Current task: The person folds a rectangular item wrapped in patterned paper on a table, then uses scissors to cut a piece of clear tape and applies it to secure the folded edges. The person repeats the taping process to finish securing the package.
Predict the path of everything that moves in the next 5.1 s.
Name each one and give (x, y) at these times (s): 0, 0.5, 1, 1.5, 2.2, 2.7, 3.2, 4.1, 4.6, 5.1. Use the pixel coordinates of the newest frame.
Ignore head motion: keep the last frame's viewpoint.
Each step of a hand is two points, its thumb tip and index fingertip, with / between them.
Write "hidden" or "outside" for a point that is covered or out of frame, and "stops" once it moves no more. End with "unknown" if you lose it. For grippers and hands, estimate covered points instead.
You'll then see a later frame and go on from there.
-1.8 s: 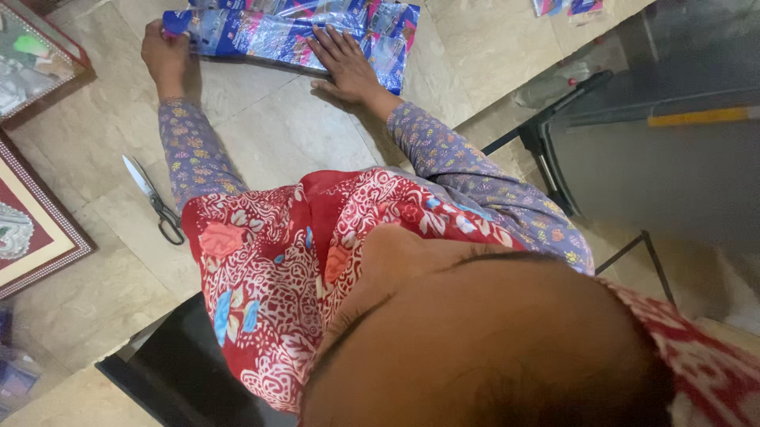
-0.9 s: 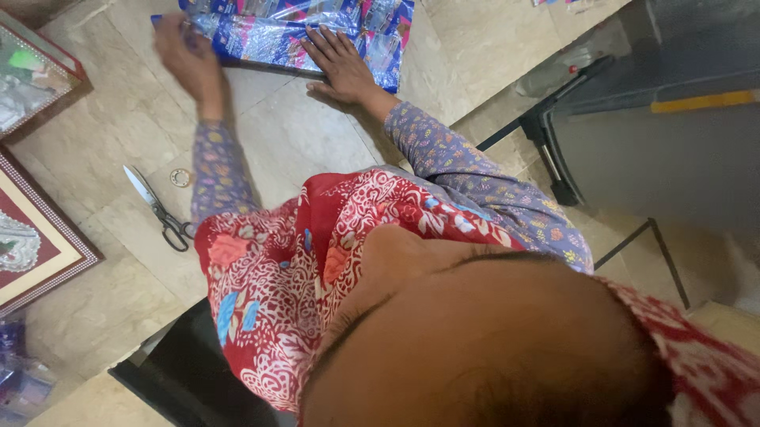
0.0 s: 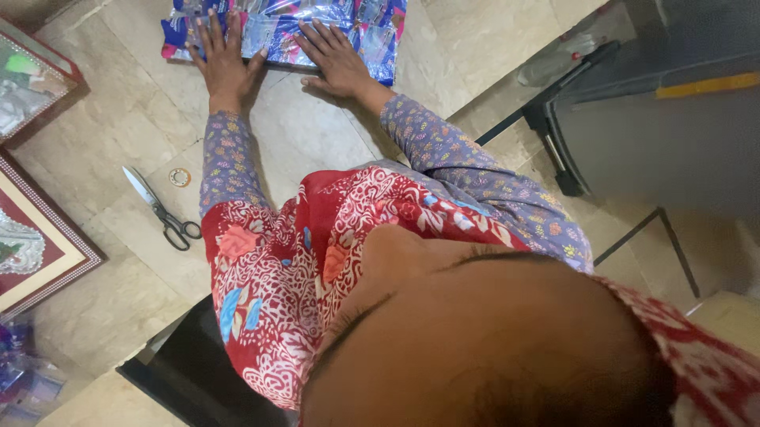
package wrapped in blue patterned paper: (285, 31) (284, 27) (281, 32) (271, 51) (264, 58) (275, 73) (281, 70) (297, 63) stops
left hand: (269, 50)/(233, 12) (309, 67)/(285, 30) (308, 60)/(293, 36) (311, 84)/(288, 59) (311, 94)/(289, 70) (310, 106)/(291, 82) (314, 103)/(296, 80) (320, 90)/(298, 62) stops
right hand: (303, 84)/(296, 35) (303, 77)/(297, 31) (311, 58)/(300, 25) unknown

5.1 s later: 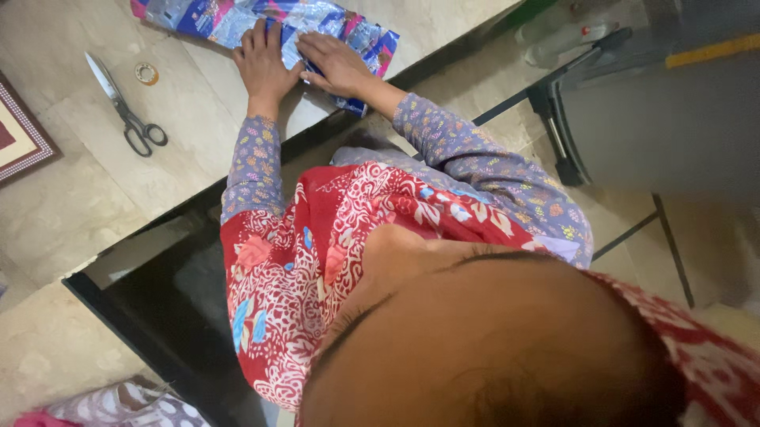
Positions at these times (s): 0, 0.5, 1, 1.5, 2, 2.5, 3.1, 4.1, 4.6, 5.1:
package wrapped in blue patterned paper: (275, 27) (275, 24) (283, 24) (287, 26) (292, 26) (297, 19) (296, 22) (296, 17) stops
black-handled scissors: (122, 108) (122, 108) (122, 108) (122, 108) (122, 108) (122, 108) (143, 102) (292, 32) (305, 21) (303, 20)
left hand: (299, 64)/(276, 24) (297, 57)/(279, 25) (288, 40)/(254, 4) (283, 35)/outside (279, 27)/outside (186, 32)/outside (147, 112)/(126, 98) (283, 56)/(273, 29) (297, 41)/(288, 15) (297, 36)/(287, 9)
right hand: (302, 78)/(297, 42) (316, 95)/(305, 49) (325, 102)/(312, 53) (327, 89)/(319, 54) (333, 90)/(323, 53) (334, 84)/(325, 46) (333, 80)/(323, 42) stops

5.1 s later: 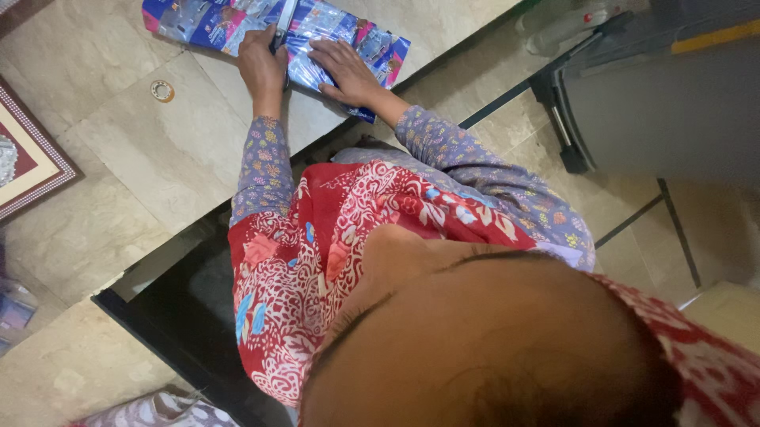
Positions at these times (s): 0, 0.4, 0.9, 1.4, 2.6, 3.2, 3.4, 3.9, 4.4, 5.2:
small roll of clear yellowish tape: (161, 90) (161, 90) (161, 90) (155, 89) (255, 64) (283, 63) (280, 54) (282, 43) (274, 34) (289, 38)
left hand: (284, 50)/(272, 24) (271, 48)/(256, 27) (160, 101)/(145, 87) (166, 105)/(137, 89) (268, 78)/(261, 67) (294, 79)/(287, 65) (292, 70)/(284, 56) (294, 57)/(284, 43) (288, 51)/(280, 36) (293, 53)/(287, 39)
right hand: (323, 87)/(311, 51) (323, 87)/(312, 52) (318, 86)/(306, 53) (323, 69)/(318, 40) (298, 68)/(286, 38) (295, 62)/(281, 45) (293, 54)/(279, 36) (294, 44)/(283, 26) (292, 47)/(286, 29) (294, 51)/(283, 16)

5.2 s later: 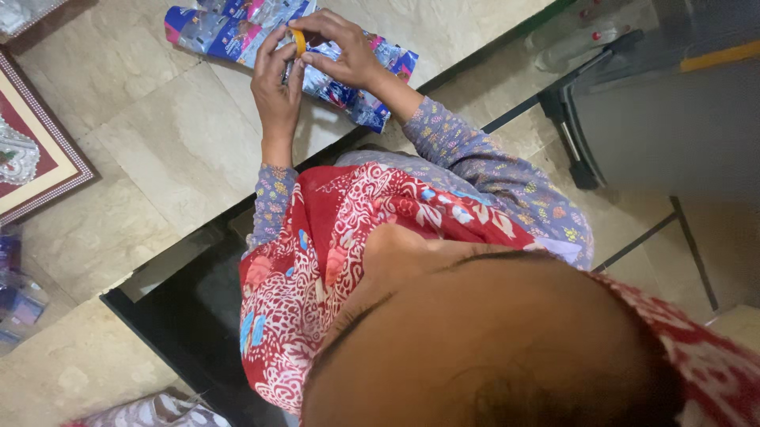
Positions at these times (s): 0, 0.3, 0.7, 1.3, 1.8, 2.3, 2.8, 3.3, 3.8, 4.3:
right hand: (303, 57)/(293, 23) (304, 57)/(292, 25) (302, 54)/(294, 33) (309, 54)/(302, 26) (306, 58)/(300, 25) (305, 57)/(303, 29) (313, 46)/(307, 22) (307, 57)/(303, 28) (304, 57)/(300, 34) (311, 38)/(305, 25)

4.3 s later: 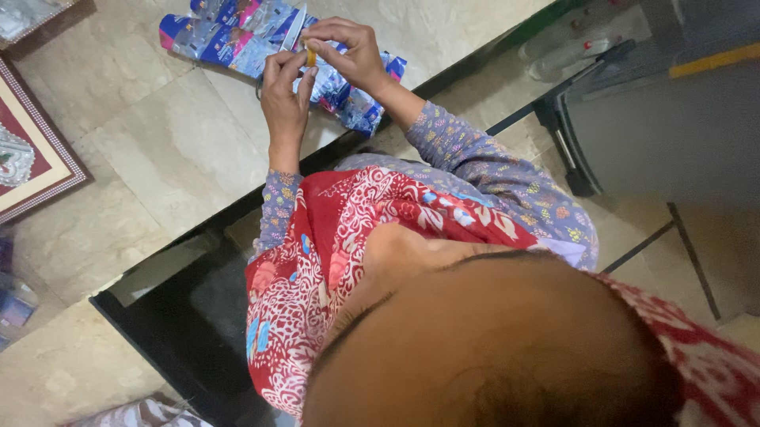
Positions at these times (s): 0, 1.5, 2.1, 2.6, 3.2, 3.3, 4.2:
small roll of clear yellowish tape: (309, 53) (294, 43) (299, 45) (296, 39) (292, 38) (292, 40) (302, 36)
left hand: (314, 69)/(305, 53) (305, 59)/(295, 42) (309, 59)/(300, 44) (304, 57)/(297, 41) stops

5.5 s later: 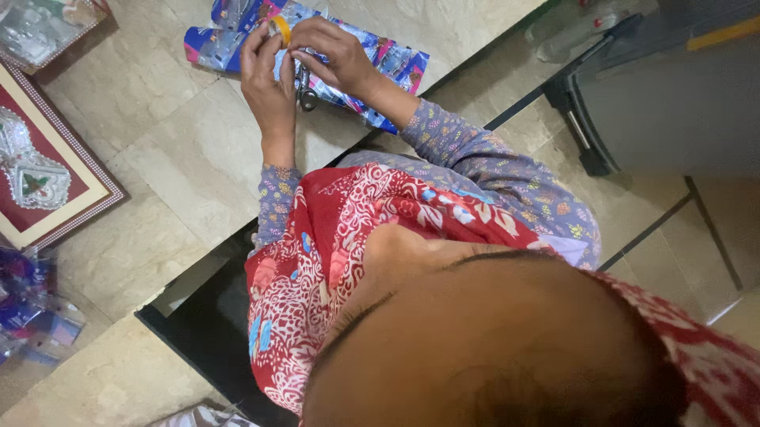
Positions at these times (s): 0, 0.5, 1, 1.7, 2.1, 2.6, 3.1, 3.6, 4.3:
right hand: (294, 58)/(294, 45) (301, 47)/(297, 24) (298, 28)/(299, 18) (301, 45)/(296, 29) (303, 45)/(301, 30) (300, 45)/(296, 22) (297, 49)/(298, 23) (296, 44)/(296, 30) (296, 46)/(292, 29)

